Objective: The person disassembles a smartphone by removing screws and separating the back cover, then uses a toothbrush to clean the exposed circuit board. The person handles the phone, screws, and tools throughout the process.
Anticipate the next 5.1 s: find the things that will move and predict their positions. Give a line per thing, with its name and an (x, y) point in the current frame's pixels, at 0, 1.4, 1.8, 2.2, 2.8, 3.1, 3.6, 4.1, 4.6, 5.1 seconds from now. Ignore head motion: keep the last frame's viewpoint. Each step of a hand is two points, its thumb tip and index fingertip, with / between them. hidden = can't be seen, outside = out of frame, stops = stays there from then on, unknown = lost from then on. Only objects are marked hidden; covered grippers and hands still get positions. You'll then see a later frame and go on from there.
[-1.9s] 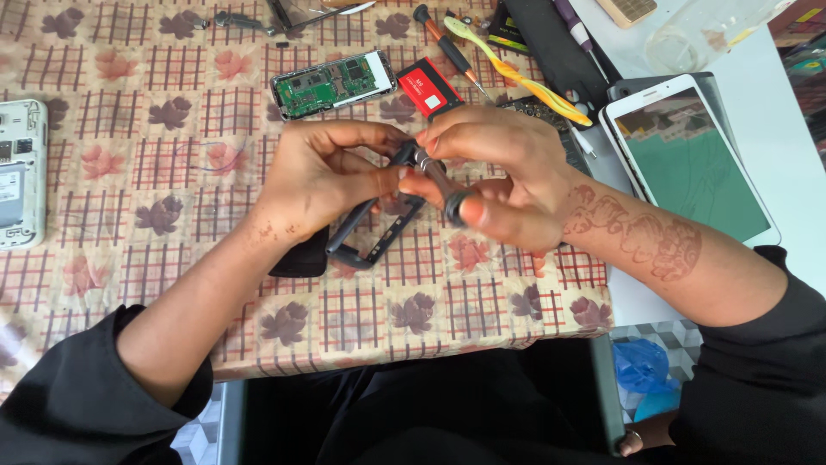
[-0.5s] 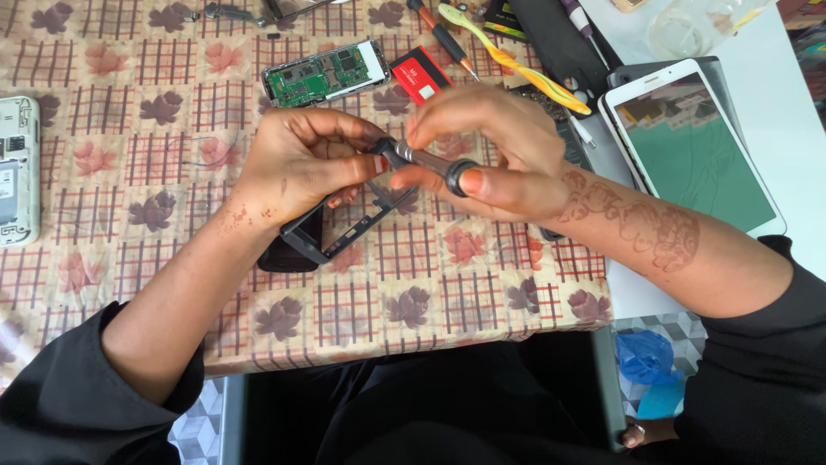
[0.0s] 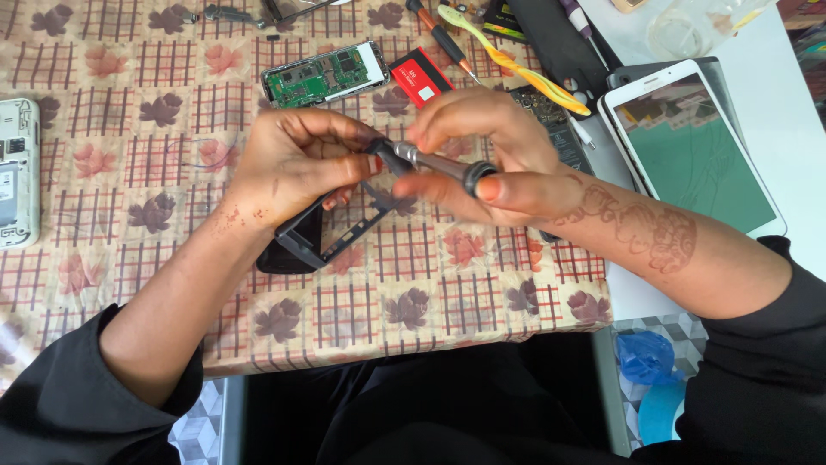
silver precision screwdriver: (439, 164) (445, 46) (445, 67) (439, 108) (435, 91) (473, 10) (482, 30) (432, 156) (434, 115) (448, 128)
black plastic phone mid-frame: (343, 211) (414, 200) (463, 202) (467, 202) (454, 160) (442, 48) (469, 115) (463, 74) (463, 74) (429, 124)
green circuit board: (324, 75) (324, 75) (324, 75) (319, 69) (323, 73) (368, 126) (410, 206) (414, 194) (417, 185) (421, 187)
silver phone front housing: (324, 80) (324, 80) (324, 80) (320, 76) (320, 71) (360, 120) (390, 179) (355, 118) (317, 72) (317, 72)
black phone back cover: (281, 256) (281, 256) (281, 256) (282, 229) (281, 241) (281, 241) (281, 241) (281, 241) (281, 241) (277, 214)
left hand: (368, 164)/(374, 144) (398, 213)/(417, 140) (330, 135)/(316, 69) (287, 142)/(265, 53) (316, 128)/(299, 45) (349, 148)/(347, 81) (373, 208)/(396, 141) (336, 130)/(344, 98) (321, 142)/(286, 103) (263, 148)/(275, 129)
right hand: (405, 185)/(466, 180) (438, 78)/outside (427, 88)/(412, 43) (440, 171)/(413, 101) (462, 131)/(391, 93) (462, 59)/(436, 0) (476, 78)/(448, 48) (445, 185)/(394, 170) (455, 123)/(411, 131) (423, 177)/(408, 92)

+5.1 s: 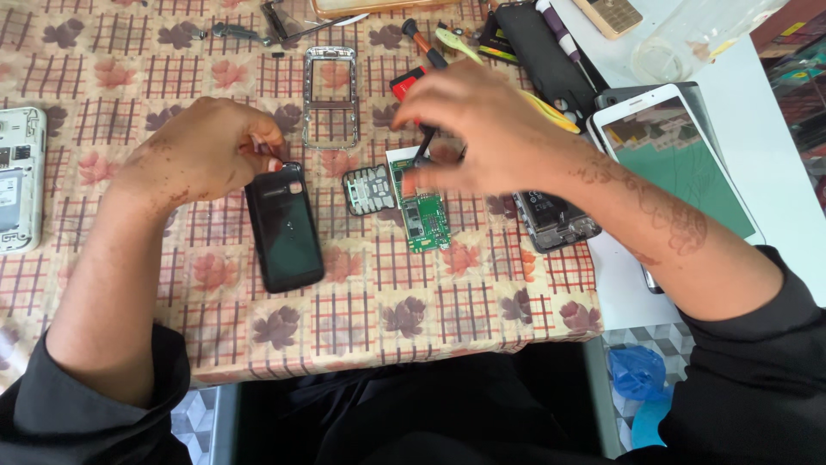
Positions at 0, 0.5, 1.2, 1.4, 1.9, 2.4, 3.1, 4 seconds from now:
silver precision screwdriver: (447, 148) (460, 160) (431, 152) (432, 150) (388, 151) (388, 151) (388, 151) (444, 71)
black plastic phone mid-frame: (429, 145) (441, 166) (456, 150) (456, 150) (456, 150) (456, 150) (443, 178) hidden
green circuit board: (419, 204) (430, 218) (401, 240) (399, 239) (380, 236) stops
grey phone keypad: (369, 190) (373, 194) (320, 112) stops
yellow and orange toothbrush: (480, 61) (480, 61) (480, 61) (480, 61) (493, 79) (433, 125) (422, 120) (455, 84)
black phone back cover: (284, 227) (276, 254) stops
left hand: (266, 165)/(278, 147) (366, 225)/(384, 168) (388, 218)/(381, 114) (397, 261)/(395, 136) (380, 252)/(391, 151) (368, 231)/(360, 172) (366, 223)/(341, 191) (357, 230)/(360, 206)
right hand: (421, 195)/(408, 115) (448, 234)/(413, 141) (417, 217)/(391, 131) (431, 125)/(432, 104) (493, 93)/(505, 69) (414, 142)/(421, 113) (403, 151)/(412, 130) (445, 112)/(454, 86)

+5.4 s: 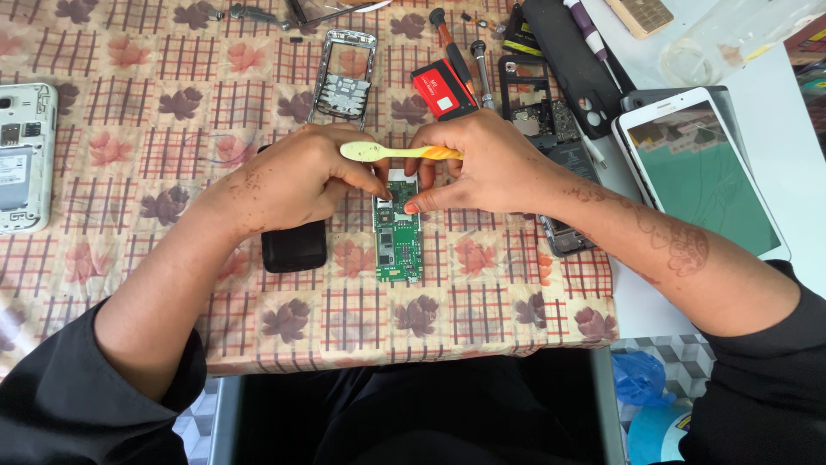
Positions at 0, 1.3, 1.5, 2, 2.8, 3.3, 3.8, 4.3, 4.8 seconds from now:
yellow and orange toothbrush: (434, 152) (423, 110) (428, 103) (475, 160) (458, 158) (438, 165) (425, 184) (438, 172) (434, 187)
left hand: (344, 189)/(385, 193) (381, 227)/(370, 194) (379, 217)/(358, 187) (380, 266)/(378, 160) (372, 263)/(375, 166) (373, 263)/(375, 169) (372, 257)/(385, 177) (376, 261)/(378, 179) (368, 288)/(382, 175)
right hand: (415, 213)/(417, 176) (428, 132)/(409, 107) (438, 122)/(429, 103) (494, 165)/(482, 147) (474, 168)/(472, 148) (457, 178)/(458, 159) (447, 194)/(448, 174) (450, 187)/(455, 171) (453, 202)/(453, 185)

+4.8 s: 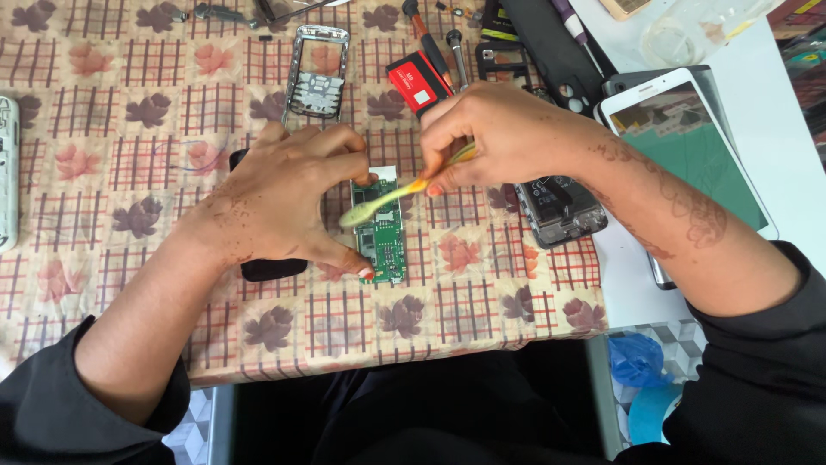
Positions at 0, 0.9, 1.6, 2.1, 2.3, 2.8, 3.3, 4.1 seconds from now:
yellow and orange toothbrush: (417, 186) (459, 166) (421, 175) (422, 171) (424, 173) (430, 184) (413, 170) (435, 161)
right hand: (437, 200)/(437, 183) (476, 172)/(465, 161) (439, 185)/(438, 172) (447, 175)/(443, 159) (445, 183)/(444, 169) (443, 183)/(452, 171) (431, 172)/(434, 158) (450, 168)/(455, 152)

